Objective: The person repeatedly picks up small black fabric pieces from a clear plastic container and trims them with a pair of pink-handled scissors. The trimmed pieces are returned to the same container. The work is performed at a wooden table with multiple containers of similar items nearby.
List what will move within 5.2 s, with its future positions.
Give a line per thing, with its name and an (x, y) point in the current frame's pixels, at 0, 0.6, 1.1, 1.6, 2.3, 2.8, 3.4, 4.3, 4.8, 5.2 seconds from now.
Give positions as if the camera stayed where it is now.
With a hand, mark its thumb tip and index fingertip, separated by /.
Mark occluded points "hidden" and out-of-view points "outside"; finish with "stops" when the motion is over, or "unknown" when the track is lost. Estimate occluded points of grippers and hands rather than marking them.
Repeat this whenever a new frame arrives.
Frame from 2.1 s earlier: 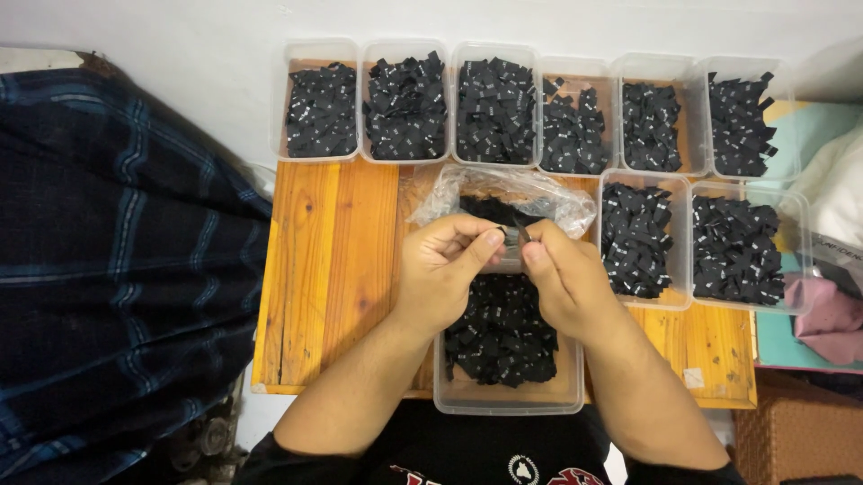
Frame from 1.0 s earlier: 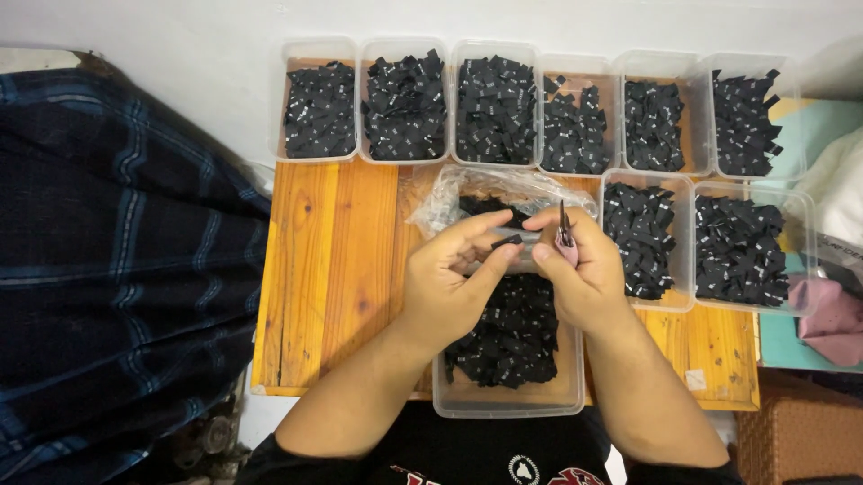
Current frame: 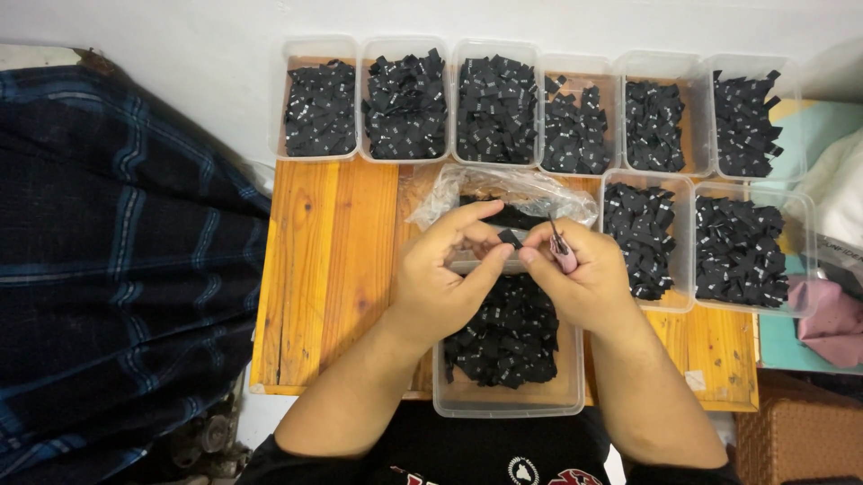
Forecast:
pink-handled thread snips: (561, 249) (558, 253) (573, 243) (579, 234) (578, 239) (575, 243) (575, 243) (584, 235) (580, 236) (576, 238)
small black fabric label: (510, 238) (516, 242) (523, 249) (525, 244) (524, 243) (521, 246) stops
left hand: (511, 243)/(505, 206) (513, 248)/(507, 205) (517, 252)/(513, 206) (509, 248)/(525, 226) (516, 256)/(520, 225) (517, 251)/(518, 233) (530, 258)/(527, 229) (524, 260)/(520, 230) stops
right hand: (526, 251)/(527, 247) (522, 256)/(523, 249) (532, 247)/(534, 241) (533, 235)/(533, 230) (531, 239)/(533, 233) (530, 245)/(531, 238) (527, 245)/(529, 238) (541, 245)/(541, 241) (538, 247)/(537, 237) (533, 243)/(534, 233)

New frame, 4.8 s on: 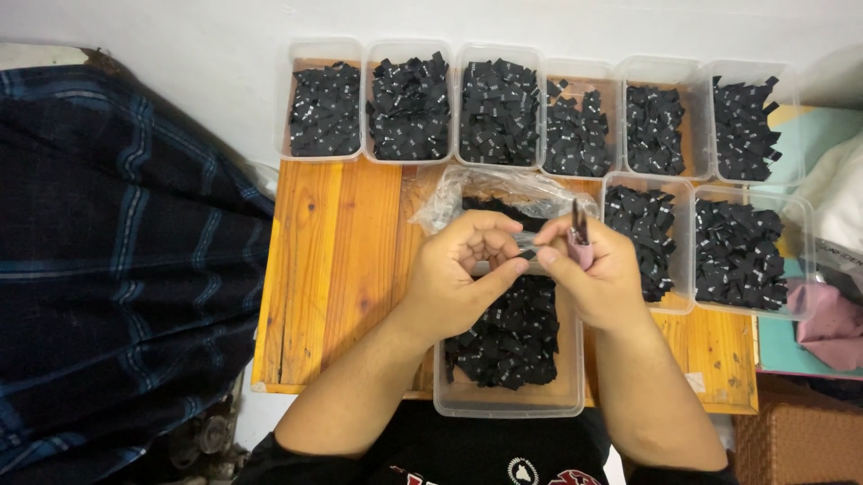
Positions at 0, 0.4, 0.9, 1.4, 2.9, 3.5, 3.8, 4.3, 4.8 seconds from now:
pink-handled thread snips: (580, 238) (576, 240) (568, 245) (571, 242) (531, 254) stops
small black fabric label: (527, 255) (525, 253) (523, 249) (526, 256) (508, 243) stops
left hand: (524, 259)/(520, 230) (524, 260)/(518, 229) (527, 254)/(526, 241) (527, 260)/(527, 248) (509, 241)/(516, 238) stops
right hand: (538, 249)/(538, 239) (534, 245)/(535, 235) (530, 247)/(530, 245) (533, 251)/(529, 253) (522, 259)/(516, 263) stops

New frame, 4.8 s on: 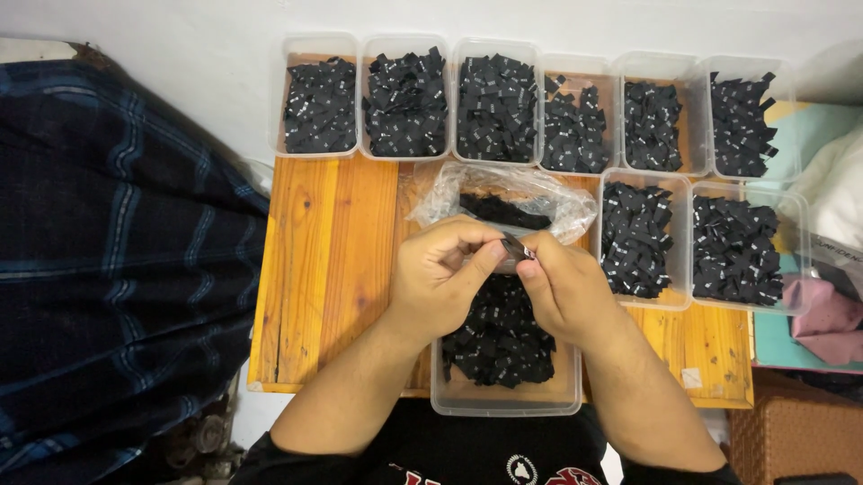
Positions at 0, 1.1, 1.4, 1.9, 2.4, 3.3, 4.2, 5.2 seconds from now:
left hand: (502, 240)/(507, 243) (501, 242)/(507, 245) (500, 241)/(506, 244) (503, 238)/(510, 241) (506, 241)/(512, 244) (507, 242)/(511, 253) (489, 234)/(494, 229) (491, 237)/(492, 230)

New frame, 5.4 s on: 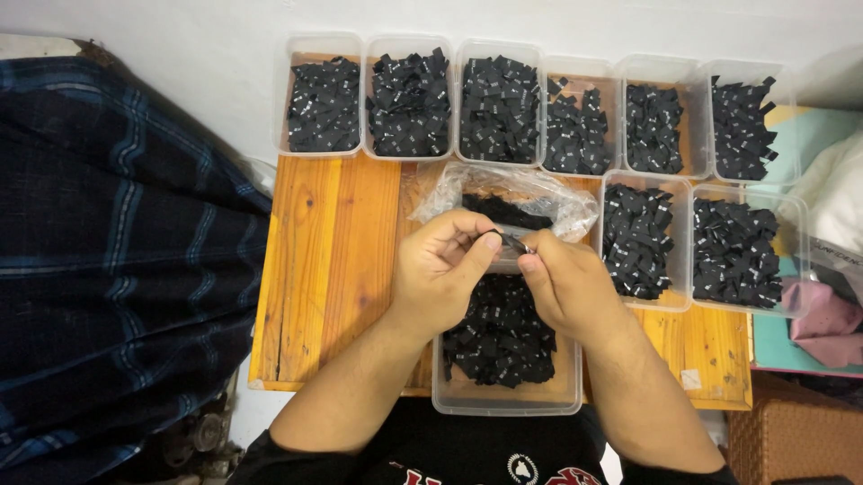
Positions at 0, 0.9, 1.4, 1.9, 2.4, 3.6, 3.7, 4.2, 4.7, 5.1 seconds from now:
pink-handled thread snips: (526, 249) (528, 248) (559, 246) (594, 225) (640, 235) (581, 252) (564, 245) (576, 249) (572, 268) (569, 294)
small black fabric label: (495, 232) (495, 232) (508, 231) (540, 235) (591, 225) hidden hidden hidden hidden hidden
left hand: (492, 235)/(495, 229) (492, 232)/(495, 226) (500, 242)/(508, 209) (500, 230)/(514, 208) (546, 314)/(552, 311) (539, 314)/(547, 309) (540, 310)/(547, 302) (517, 288)/(524, 268) (524, 297)/(526, 265) (520, 269)/(526, 254)
right hand: (528, 253)/(521, 263) (530, 254)/(521, 261) (529, 249)/(526, 227) (555, 232)/(552, 231) (605, 230)/(610, 223) (567, 267)/(583, 228) (555, 259)/(565, 221) (551, 258)/(540, 221) (537, 270)/(541, 268) (530, 271)/(533, 275)

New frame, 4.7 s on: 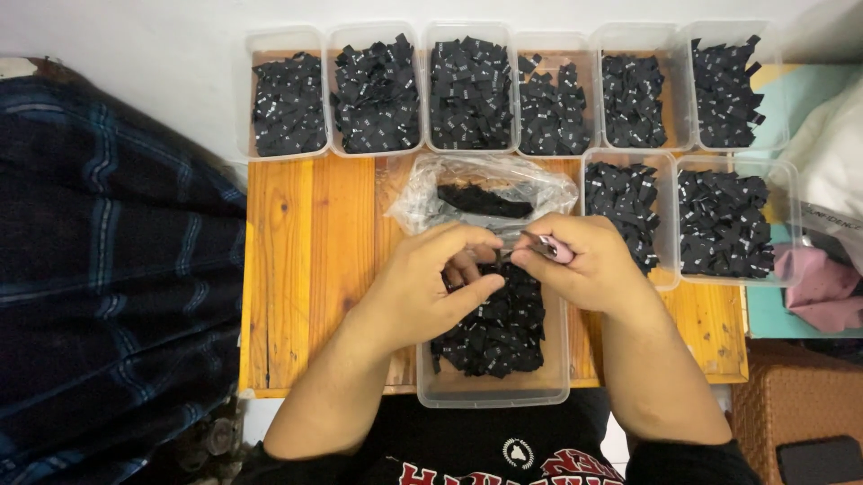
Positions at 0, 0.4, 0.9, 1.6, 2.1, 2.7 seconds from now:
pink-handled thread snips: (550, 247) (548, 273) (555, 255) (563, 252) (560, 251) (564, 240)
small black fabric label: (504, 256) (502, 256) (502, 250) (510, 254) (512, 254) (522, 253)
left hand: (499, 280)/(499, 248) (493, 252)/(498, 237) (483, 241)/(484, 230) (495, 253)/(487, 221) (501, 254)/(491, 224) (486, 251)/(509, 236)

